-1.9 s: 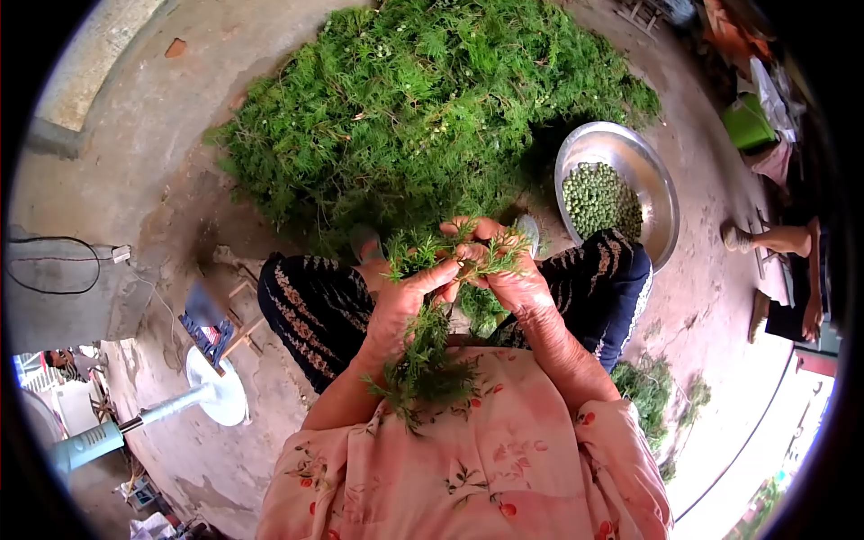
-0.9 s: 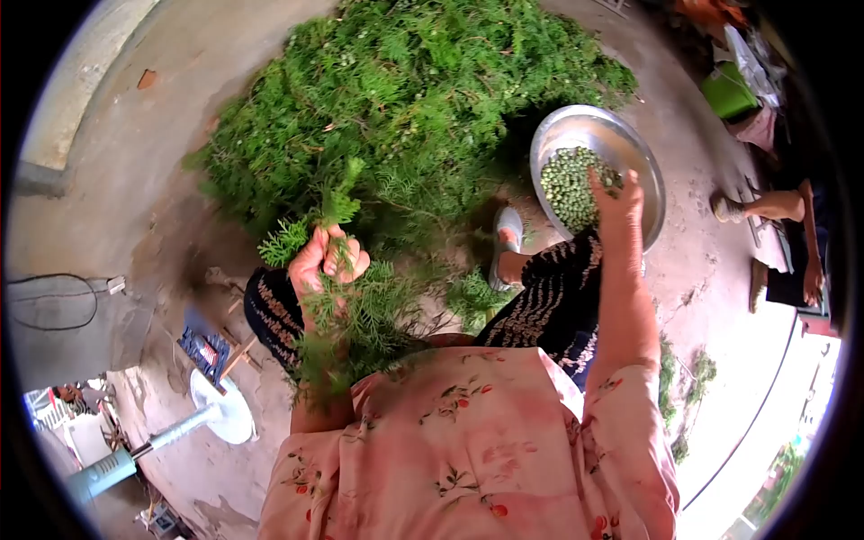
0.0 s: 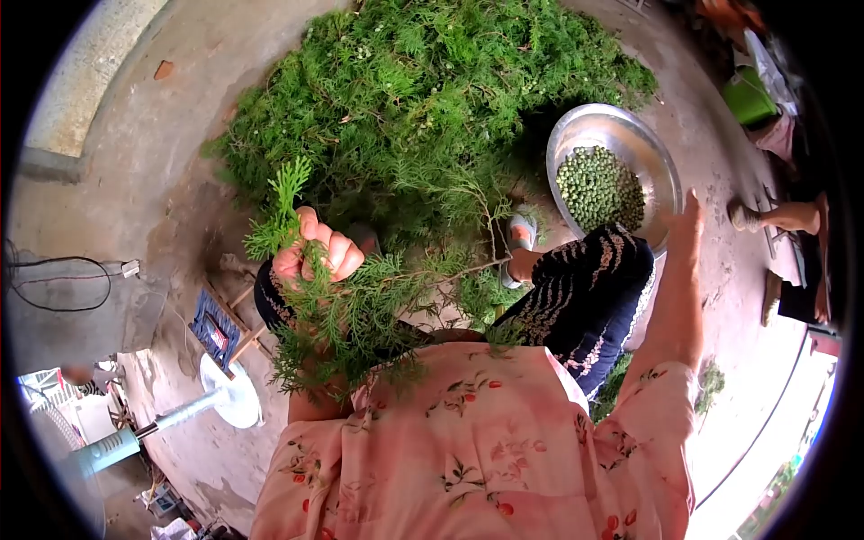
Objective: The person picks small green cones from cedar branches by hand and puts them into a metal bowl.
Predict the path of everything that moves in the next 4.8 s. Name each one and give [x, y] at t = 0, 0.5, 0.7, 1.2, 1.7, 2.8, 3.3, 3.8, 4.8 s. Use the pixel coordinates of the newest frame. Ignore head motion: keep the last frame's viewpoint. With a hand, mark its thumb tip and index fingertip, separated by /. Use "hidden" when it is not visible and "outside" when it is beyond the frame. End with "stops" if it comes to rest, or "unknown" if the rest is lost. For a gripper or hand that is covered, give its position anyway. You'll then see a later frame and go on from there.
long leafy cedar branch: [378, 294] [384, 291] [381, 281] [379, 271] [457, 226] [430, 222] [448, 216] [453, 215] [455, 211]
left hand: [296, 235]/[307, 231] [302, 253]/[321, 239] [299, 221]/[313, 212] [307, 200]/[316, 189] [324, 206]/[319, 192] [383, 234]/[394, 221] [362, 232]/[370, 219] [368, 232]/[374, 220] [321, 215]/[361, 215]
right hand: [694, 187]/[678, 188] [490, 234]/[489, 214] [474, 266]/[469, 229] [468, 282]/[480, 220] [473, 258]/[476, 256] [454, 270]/[458, 269] [463, 270]/[466, 268] [469, 264]/[470, 269] [471, 266]/[473, 270]

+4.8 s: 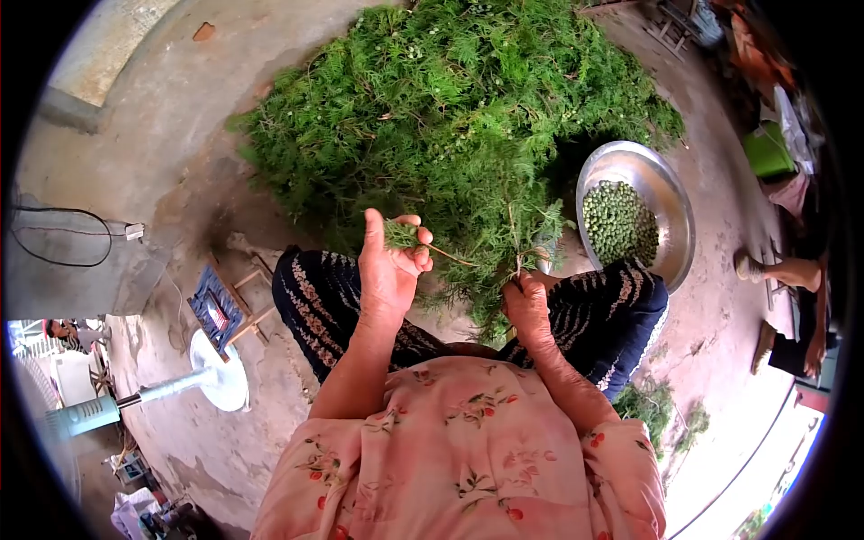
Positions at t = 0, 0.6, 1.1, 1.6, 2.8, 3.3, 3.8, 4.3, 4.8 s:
long leafy cedar branch: [497, 229] [497, 229] [490, 229] [506, 184] [712, 379] [655, 424] [655, 424] hidden hidden
left hand: [372, 213]/[413, 220] [412, 232]/[421, 220] [403, 227]/[407, 224] [405, 230]/[405, 218] [485, 221]/[490, 211] [591, 200]/[593, 196] [549, 173]/[552, 173] [335, 147]/[338, 144] [345, 127]/[350, 125]
right hand: [504, 285]/[505, 290] [507, 280]/[505, 285] [501, 285]/[501, 288] [536, 266]/[565, 229] [687, 406]/[695, 415] [620, 410]/[619, 411] [664, 325]/[665, 320] [589, 191]/[591, 178] [464, 268]/[466, 253]

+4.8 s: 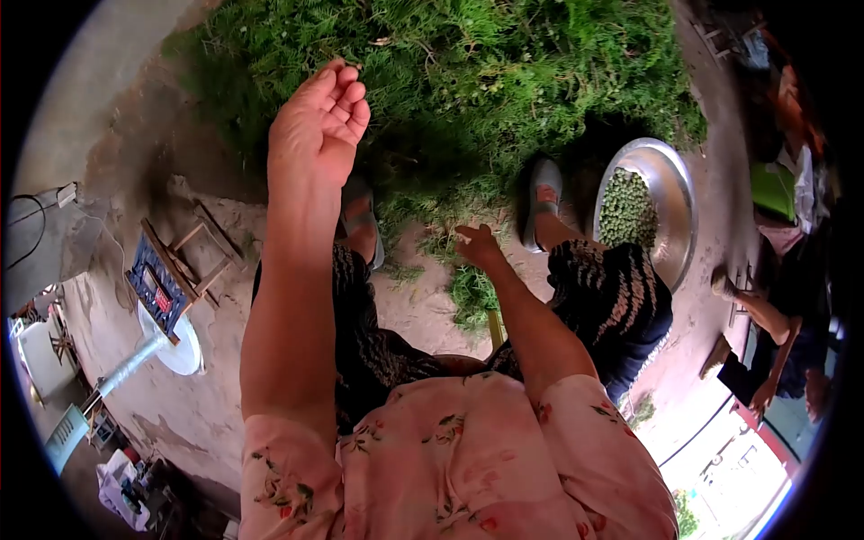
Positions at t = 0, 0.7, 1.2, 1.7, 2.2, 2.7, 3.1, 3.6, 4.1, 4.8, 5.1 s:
small cedar sprig with thin stem: [456, 240] [472, 223] [496, 145] [415, 128] [415, 149] hidden hidden hidden hidden hidden hidden
small clump of cedar foliage: [473, 293] [473, 293] [473, 293] [473, 293] [473, 293] [473, 293] [473, 293] [533, 328] hidden hidden hidden
left hand: [327, 70]/[336, 66] [296, 63]/[308, 55] [392, 124]/[382, 115] [428, 104]/[406, 76] [323, 65]/[345, 70] [297, 61]/[305, 61] [282, 58]/[293, 56] [270, 77]/[290, 68] [260, 84]/[282, 72] [245, 92]/[267, 74] [255, 88]/[274, 75]
right hand: [453, 247]/[457, 226] [476, 216]/[482, 206] [503, 160]/[516, 129] [435, 212]/[418, 178] [446, 198]/[445, 155] [529, 300]/[527, 299] [446, 272]/[435, 255] [540, 327]/[531, 321] [399, 275]/[394, 266] [388, 233]/[384, 230] [454, 240]/[447, 235]

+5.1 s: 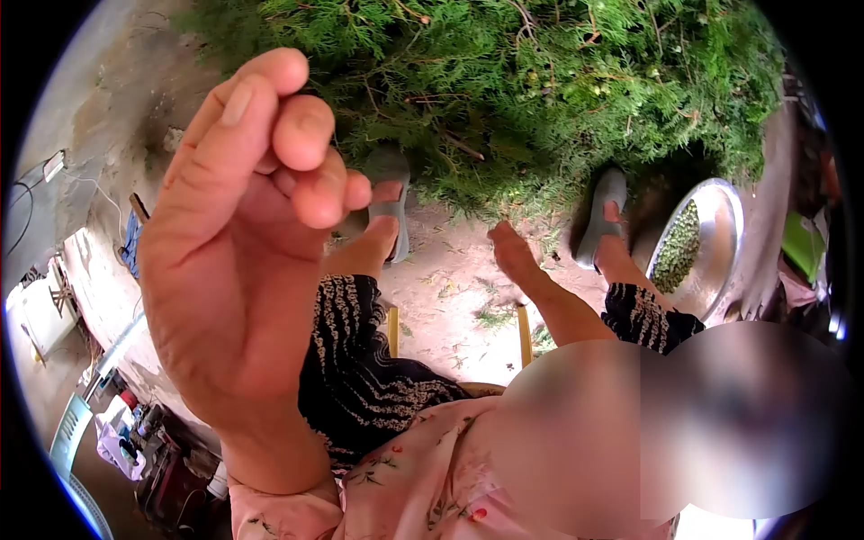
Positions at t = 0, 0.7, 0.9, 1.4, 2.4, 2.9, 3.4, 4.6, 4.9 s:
short cedar twig: hidden hidden hidden hidden hidden hidden hidden [572, 219] [619, 202]
left hand: [240, 94]/[294, 53] [400, 33]/[440, 23] [422, 38]/[460, 30] [455, 38]/[493, 38] [495, 51]/[527, 49] [535, 61]/[546, 54] [550, 62]/[565, 59] [570, 71]/[582, 69] [648, 159]/[642, 156]
right hand: [500, 241]/[493, 233] [524, 200]/[525, 198] [521, 172]/[521, 172] [524, 179]/[521, 178] [510, 177]/[511, 168] [681, 234]/[697, 233] [561, 211]/[568, 196] [579, 219]/[577, 220] [619, 203]/[612, 203]

